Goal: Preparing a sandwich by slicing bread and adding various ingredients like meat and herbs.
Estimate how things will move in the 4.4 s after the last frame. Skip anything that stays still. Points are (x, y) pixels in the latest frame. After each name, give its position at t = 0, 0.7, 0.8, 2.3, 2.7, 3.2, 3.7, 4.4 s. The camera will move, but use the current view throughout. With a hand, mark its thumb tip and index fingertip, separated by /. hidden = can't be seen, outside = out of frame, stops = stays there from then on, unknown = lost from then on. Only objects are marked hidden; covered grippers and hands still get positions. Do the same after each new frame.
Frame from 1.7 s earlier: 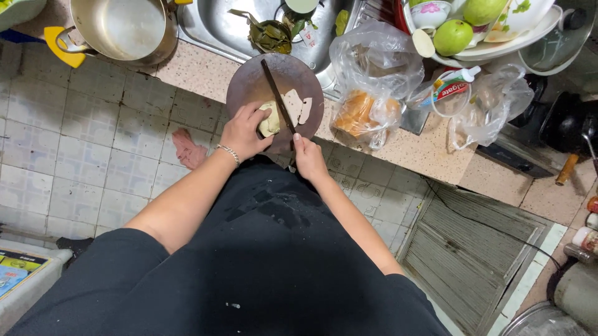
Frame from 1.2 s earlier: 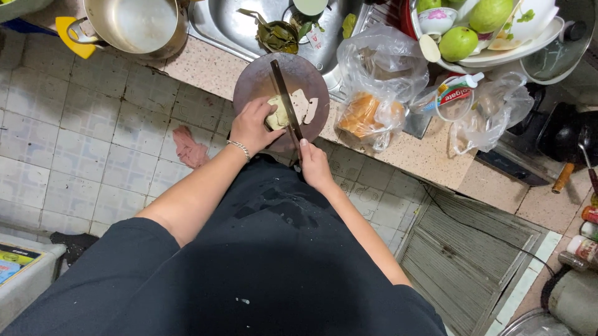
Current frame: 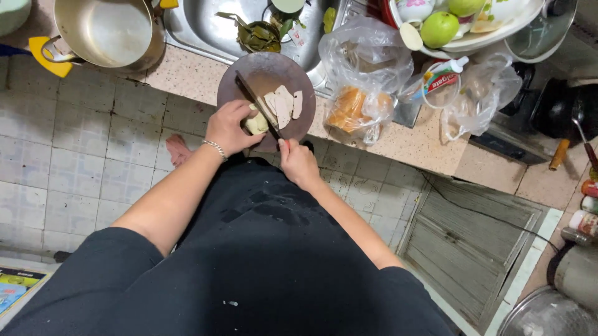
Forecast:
red-handled kitchen knife: (263, 113) (286, 140) (293, 141) (412, 143) (419, 131) stops
clear plastic bread bag: (358, 115) (358, 115) (358, 115) (367, 113) (370, 115) (367, 116) (360, 118) (382, 123)
piece of baguette: (348, 108) (348, 108) (348, 108) (366, 103) (370, 103) (368, 108) (362, 109) (375, 120)
left hand: (260, 135)/(252, 117) (281, 126)/(281, 111) (284, 139)/(285, 120) (360, 133)/(357, 120) (365, 126)/(361, 126) (336, 115)/(338, 114) (347, 120)/(351, 116) (344, 107)/(344, 104)
right hand: (283, 139)/(287, 158) (294, 159)/(305, 155) (299, 160)/(310, 156) (417, 169)/(423, 169) (406, 136)/(411, 124) (408, 116)/(404, 115) (365, 126)/(365, 120) (420, 129)/(427, 109)

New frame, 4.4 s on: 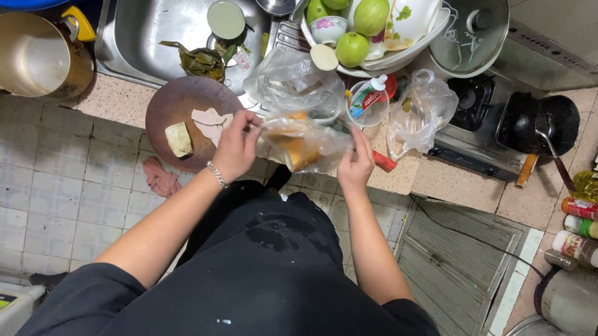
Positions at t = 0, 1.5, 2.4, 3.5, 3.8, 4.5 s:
clear plastic bread bag: (304, 143) (296, 155) (291, 140) hidden hidden hidden
piece of baguette: (295, 140) (293, 127) (315, 167) outside outside outside
left hand: (259, 128)/(259, 124) (292, 145)/(271, 107) (275, 124)/(281, 110) outside outside outside
right hand: (350, 149)/(352, 128) (296, 139)/(309, 130) (319, 175)/(333, 171) outside unknown

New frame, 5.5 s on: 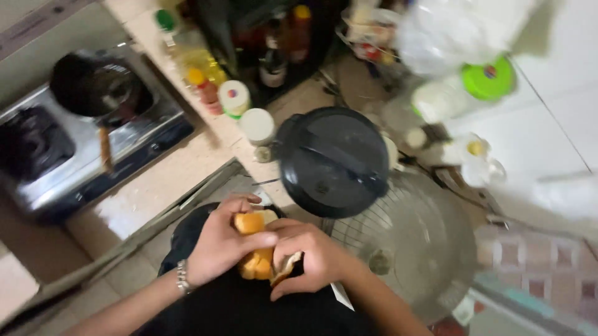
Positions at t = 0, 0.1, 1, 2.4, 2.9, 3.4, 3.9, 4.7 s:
piece of baguette: (257, 246) (251, 249) (104, 263) (155, 203) (154, 208) (178, 209) (212, 199) (220, 204)
chili sauce bottle with yellow cap: (206, 91) (206, 91) (213, 92) (239, 238) (251, 242) (258, 220) (282, 167) (282, 128)
left hand: (273, 241)/(259, 229) (266, 234)/(252, 233) (90, 271)/(111, 221) (149, 212)/(152, 164) (149, 217)/(152, 171) (172, 222)/(184, 183) (202, 212)/(227, 154) (187, 211)/(249, 163)
right hand: (270, 295)/(283, 274) (256, 282)/(274, 271) (196, 89)/(215, 76) (242, 186)/(233, 170) (270, 173)/(234, 176) (220, 266)/(227, 226) (278, 154)/(273, 145) (216, 119)/(219, 116)

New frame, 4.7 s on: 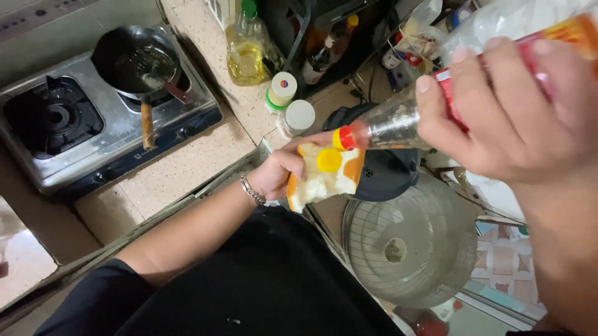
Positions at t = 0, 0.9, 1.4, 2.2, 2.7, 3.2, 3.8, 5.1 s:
piece of baguette: (325, 175) (319, 175) (327, 174) (324, 172) (327, 164) (331, 167) (330, 153) (218, 182)
chili sauce bottle with yellow cap: (448, 103) (405, 110) (400, 122) (410, 125) (425, 131) (442, 125) (418, 143) (310, 186)
left hand: (300, 178)/(350, 142) (303, 182)/(347, 128) (305, 181)/(344, 125) (293, 174)/(342, 126) (291, 169)/(337, 125) (296, 174)/(341, 127) (307, 160)/(344, 124) (203, 197)/(217, 146)
right hand: (413, 89)/(430, 86) (408, 55)/(428, 89) (406, 73)/(422, 104) (419, 74)/(443, 109) (451, 84)/(472, 128) (479, 86)/(492, 122) (453, 93)/(466, 141) (288, 202)/(299, 184)

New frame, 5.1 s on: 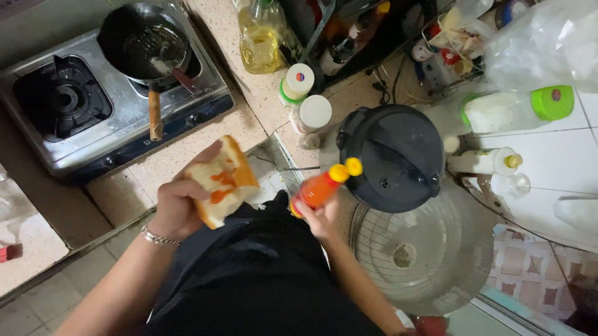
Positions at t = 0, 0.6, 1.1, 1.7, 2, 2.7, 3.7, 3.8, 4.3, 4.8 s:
piece of baguette: (222, 181) (179, 198) (200, 195) (280, 234) (312, 254) (329, 257) (289, 206) (283, 204) (224, 201) (189, 189)
chili sauce bottle with yellow cap: (320, 189) (281, 111) (276, 98) stops
left hand: (206, 198)/(223, 141) (167, 214)/(173, 154) (176, 220)/(233, 149) (263, 233)/(315, 226) (304, 253)/(338, 252) (326, 255)/(351, 257) (281, 221)/(309, 156) (272, 218)/(300, 156) (209, 214)/(234, 144) (171, 199)/(186, 159)
right hand: (295, 201)/(309, 183) (272, 110)/(287, 109) (267, 111)/(266, 110) (285, 194)/(283, 181) (344, 232)/(346, 219) (372, 235)/(379, 234) (311, 215)/(333, 160) (305, 216)/(325, 160) (335, 202)/(351, 169) (356, 207)/(367, 189)

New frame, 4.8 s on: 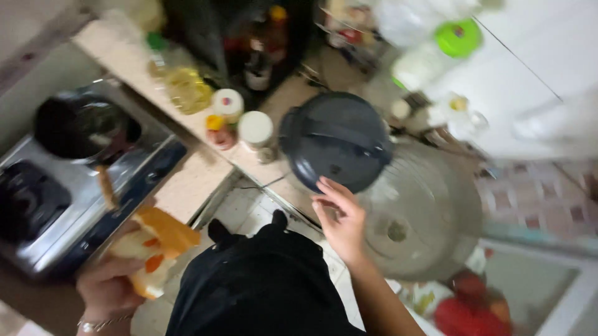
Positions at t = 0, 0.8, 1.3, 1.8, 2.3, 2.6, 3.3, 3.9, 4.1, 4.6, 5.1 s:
piece of baguette: (154, 248) (211, 231) (214, 232) (202, 237) (191, 239) (189, 214) (232, 175) (236, 190) (227, 213) (213, 242) (185, 258)
pressure cooker with black lid: (336, 143) (336, 143) (336, 143) (336, 143) (332, 144) (329, 145) (330, 129) (333, 134) (337, 138) (337, 141) (332, 141)
left hand: (138, 264)/(143, 221) (192, 232)/(201, 188) (197, 233)/(201, 190) (188, 239)/(186, 197) (178, 240)/(175, 201) (179, 210)/(174, 181) (209, 152)/(230, 153) (214, 168)/(234, 159) (202, 194)/(224, 177) (181, 232)/(205, 202) (149, 251)/(175, 215)
right hand: (316, 206)/(319, 185) (576, 266)/(571, 292) (540, 240)/(513, 232) (486, 157)/(444, 151) (319, 139)/(341, 138) (317, 149)/(339, 144) (315, 136)/(339, 141) (315, 132)/(339, 144) (317, 132)/(341, 141) (321, 130)/(341, 134) (297, 95)/(310, 85)

